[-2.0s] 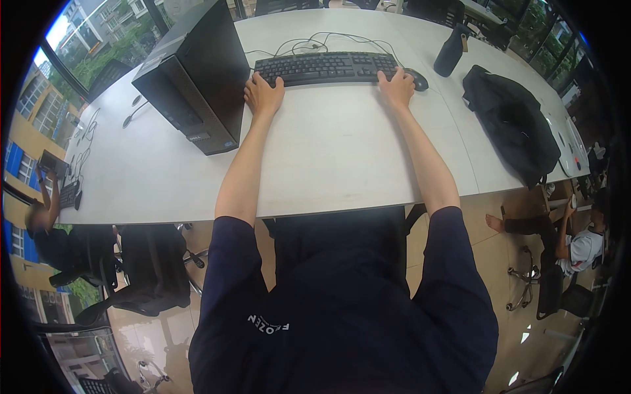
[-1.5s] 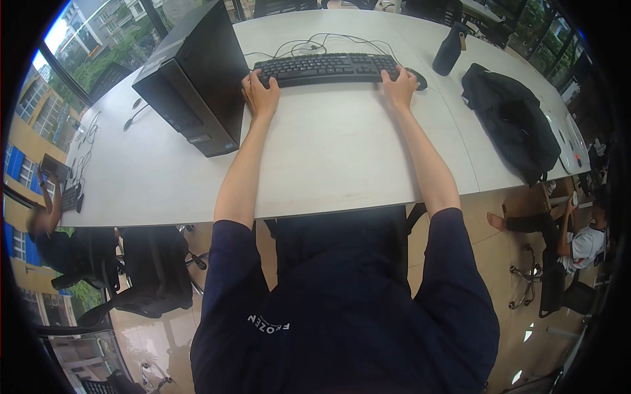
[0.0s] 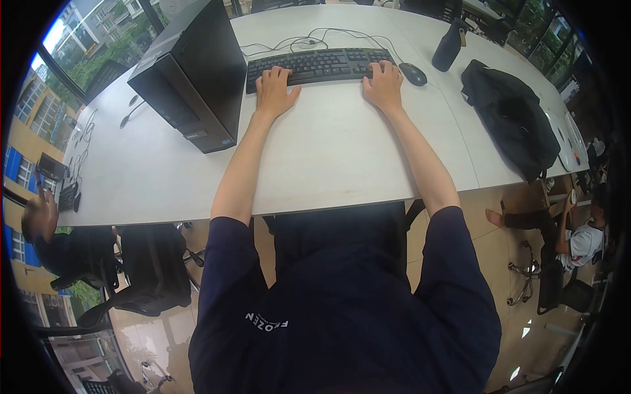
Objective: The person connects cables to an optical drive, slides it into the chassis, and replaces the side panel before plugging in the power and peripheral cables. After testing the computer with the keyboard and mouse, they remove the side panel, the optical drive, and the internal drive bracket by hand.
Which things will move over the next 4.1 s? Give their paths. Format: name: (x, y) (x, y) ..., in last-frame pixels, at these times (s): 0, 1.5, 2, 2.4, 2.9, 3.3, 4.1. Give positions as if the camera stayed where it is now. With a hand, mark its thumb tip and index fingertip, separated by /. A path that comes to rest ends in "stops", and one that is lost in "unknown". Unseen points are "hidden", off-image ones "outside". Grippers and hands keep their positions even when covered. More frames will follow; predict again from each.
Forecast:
black keyboard: (320, 65) (320, 65) (320, 65) (320, 65) (322, 68) (321, 82) (322, 73)
left hand: (297, 88)/(290, 73) (295, 90)/(291, 72) (298, 91)/(289, 71) (295, 90)/(290, 72) (296, 88)/(289, 76) (304, 91)/(293, 89) (308, 91)/(292, 80)
right hand: (366, 79)/(371, 65) (361, 79)/(373, 62) (364, 81)/(373, 65) (368, 80)/(374, 67) (375, 85)/(375, 72) (384, 91)/(381, 84) (360, 93)/(368, 77)

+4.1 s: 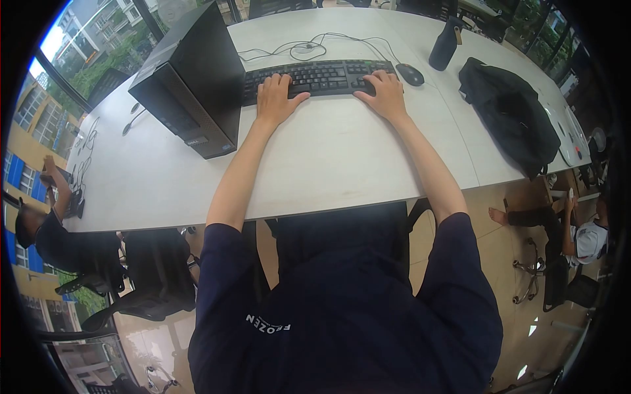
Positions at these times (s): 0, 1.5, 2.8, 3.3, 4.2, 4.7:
black keyboard: (318, 77) (324, 66) (317, 63) stops
black desktop computer case: (191, 85) (191, 85) (191, 85) (200, 81) (196, 75) (183, 73)
left hand: (306, 95)/(289, 84) (285, 90)/(265, 74) (315, 134)/(305, 103) (190, 66)/(161, 54) (186, 71)/(147, 69) (196, 81)/(154, 76)
right hand: (357, 95)/(365, 79) (398, 81)/(404, 64) (398, 82)/(407, 71) (394, 85)/(394, 80) (185, 145)/(204, 85) (190, 152)/(216, 92)

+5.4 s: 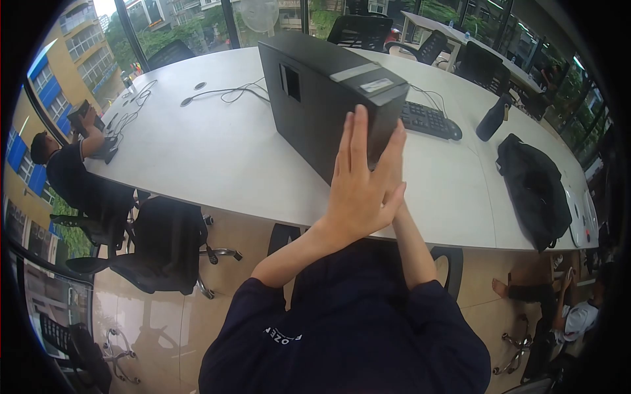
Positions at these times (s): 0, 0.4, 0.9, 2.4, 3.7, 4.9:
black desktop computer case: (330, 106) (367, 123) (383, 116) stops
computer side panel, black outside and gray inside: (311, 113) (358, 130) (382, 130) (384, 130) (386, 129) (384, 150)
left hand: (397, 181)/(394, 125) (306, 135)/(270, 110) (326, 162)/(307, 128) (323, 169)/(308, 143) (324, 169)/(308, 144) (327, 171)/(311, 147)
right hand: (347, 163)/(389, 119) (413, 185)/(434, 132) (444, 152)/(448, 140) (364, 129)/(382, 107) (372, 129)/(378, 115) (368, 169)/(380, 148)

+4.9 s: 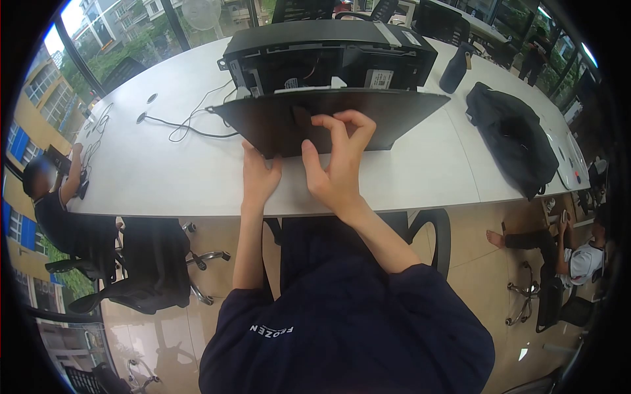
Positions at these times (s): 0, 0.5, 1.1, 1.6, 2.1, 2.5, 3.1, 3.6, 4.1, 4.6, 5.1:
computer side panel, black outside and gray inside: (330, 120) (326, 139) (334, 174) (335, 188) (334, 207) (338, 220) (452, 219) (474, 188) (459, 163) (449, 156) (446, 154)
left hand: (279, 155)/(259, 134) (267, 152)/(243, 144) (259, 186)/(249, 171) (260, 185)/(249, 183) (253, 226)/(257, 205) (245, 240)/(246, 224) (373, 242)/(380, 227) (404, 201)/(413, 194) (412, 211)/(413, 186) (408, 215)/(417, 180) (407, 216)/(417, 185)
right hand: (309, 145)/(316, 120) (381, 153)/(393, 141) (415, 170)/(408, 161) (417, 163)/(403, 170) (391, 172)/(382, 167) (394, 185)/(390, 182) (501, 185)/(496, 185) (514, 174)/(511, 174) (493, 153)/(493, 142) (475, 142)/(477, 146) (468, 137)/(467, 135)

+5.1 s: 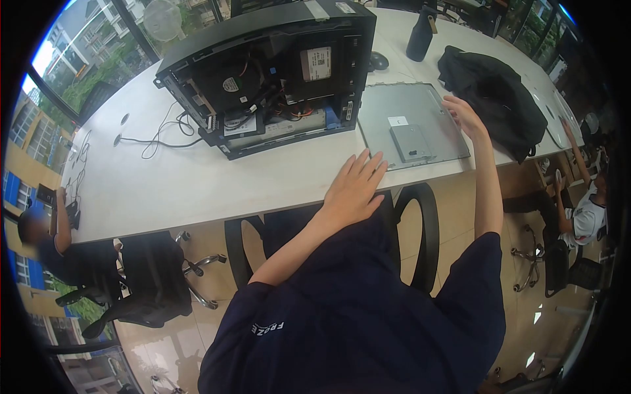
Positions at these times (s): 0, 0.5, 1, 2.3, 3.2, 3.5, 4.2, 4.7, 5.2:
Dell optical drive with white label: (321, 64) (321, 64) (321, 64) (321, 64) (313, 66) (315, 73) (342, 135) (332, 142) (333, 140)
black drive data cable: hidden hidden hidden hidden hidden hidden (276, 129) (268, 153) (270, 154)
left hand: (380, 197)/(385, 163) (381, 191)/(384, 164) (375, 190)/(381, 175) (311, 65)/(271, 58) (301, 66)/(272, 61) (297, 79)/(273, 70) (282, 150)/(271, 147) (280, 149)/(295, 141) (282, 154)/(291, 165)
right hand: (442, 103)/(441, 102) (376, 34)/(381, 7) (342, 25)/(348, 10) (344, 27)/(348, 13) (360, 20)/(348, 12) (365, 21)/(348, 7) (341, 155)/(336, 141) (336, 161)/(331, 143) (344, 152)/(333, 140)

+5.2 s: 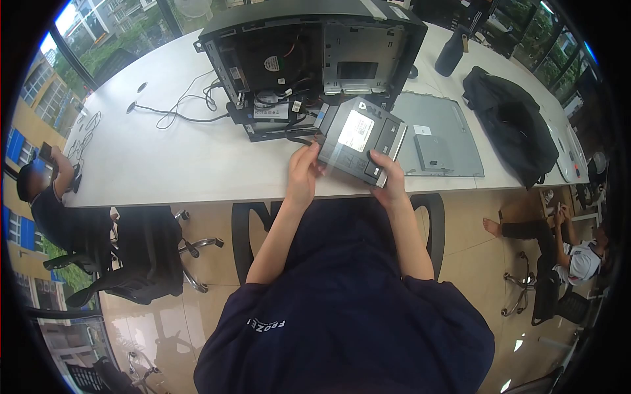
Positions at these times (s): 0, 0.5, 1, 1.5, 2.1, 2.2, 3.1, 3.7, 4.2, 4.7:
left hand: (312, 143)/(319, 155) (326, 149)/(332, 158) (332, 150)/(336, 162) (330, 148)/(331, 165) (328, 147)/(328, 161) (326, 147)/(327, 161) (331, 144)/(335, 158) (332, 143)/(335, 157) (324, 141)/(332, 153) (324, 141)/(332, 156)
right hand: (373, 151)/(362, 138) (386, 152)/(377, 139) (388, 151)/(377, 139) (387, 152)/(377, 137) (384, 152)/(375, 139) (384, 152)/(376, 138) (385, 155)/(380, 138) (384, 154)/(378, 138) (378, 158)/(374, 142) (378, 159)/(374, 143)

